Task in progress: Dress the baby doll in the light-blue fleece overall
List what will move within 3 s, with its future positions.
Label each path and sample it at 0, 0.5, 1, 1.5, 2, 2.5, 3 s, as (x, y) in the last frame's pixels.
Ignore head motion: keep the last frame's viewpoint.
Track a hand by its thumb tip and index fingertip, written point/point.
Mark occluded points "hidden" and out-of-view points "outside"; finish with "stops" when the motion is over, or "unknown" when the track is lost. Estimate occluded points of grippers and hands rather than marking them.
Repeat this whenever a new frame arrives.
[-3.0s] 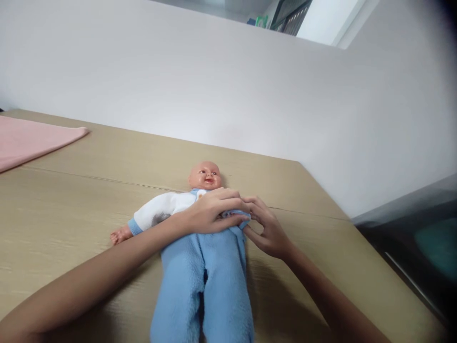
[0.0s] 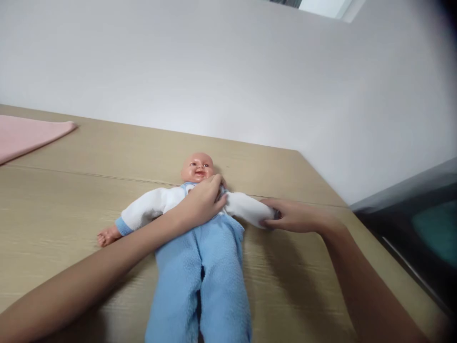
light-blue fleece overall: (201, 251) (202, 249) (201, 251) (200, 257) (200, 257) (200, 257) (194, 258)
left hand: (223, 196)/(225, 193) (177, 201)/(175, 206) (169, 200)/(169, 204) (163, 221)/(163, 216) (161, 207)/(164, 206) (239, 230)/(248, 201) (232, 191)/(226, 185)
right hand: (263, 221)/(247, 204) (236, 211)/(237, 219) (238, 217)/(235, 216) (258, 221)/(257, 215) (258, 220)/(261, 205) (258, 223)/(266, 210) (250, 231)/(248, 210)

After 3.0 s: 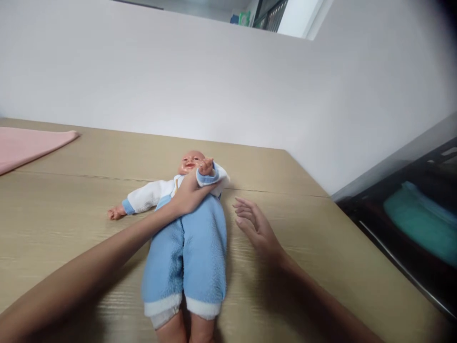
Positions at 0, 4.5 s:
baby doll in white top: (191, 202) (163, 180)
light-blue fleece overall: (187, 233) (145, 225)
left hand: (219, 180)/(215, 177) (149, 147)/(168, 155)
right hand: (237, 215)/(236, 199) (195, 210)/(195, 205)

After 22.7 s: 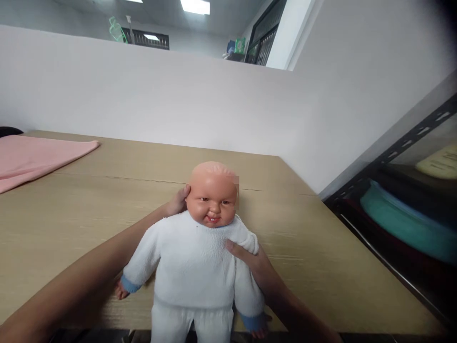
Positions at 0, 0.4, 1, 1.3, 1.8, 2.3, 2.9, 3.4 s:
baby doll in white top: (199, 267) (202, 230) (204, 205) (203, 201) stops
left hand: (189, 184)/(214, 189) (192, 166)/(206, 167) (197, 155)/(207, 159) (196, 156)/(205, 159) (200, 158)/(212, 165) (200, 158)/(211, 164) (200, 159)/(206, 159) (202, 158)/(210, 160)
right hand: (224, 240)/(221, 228) (225, 203)/(220, 206) (234, 200)/(231, 196) (231, 209)/(234, 203) (232, 209)/(235, 207) (233, 215)/(236, 208) (232, 206)/(234, 206) (232, 207)/(234, 205)

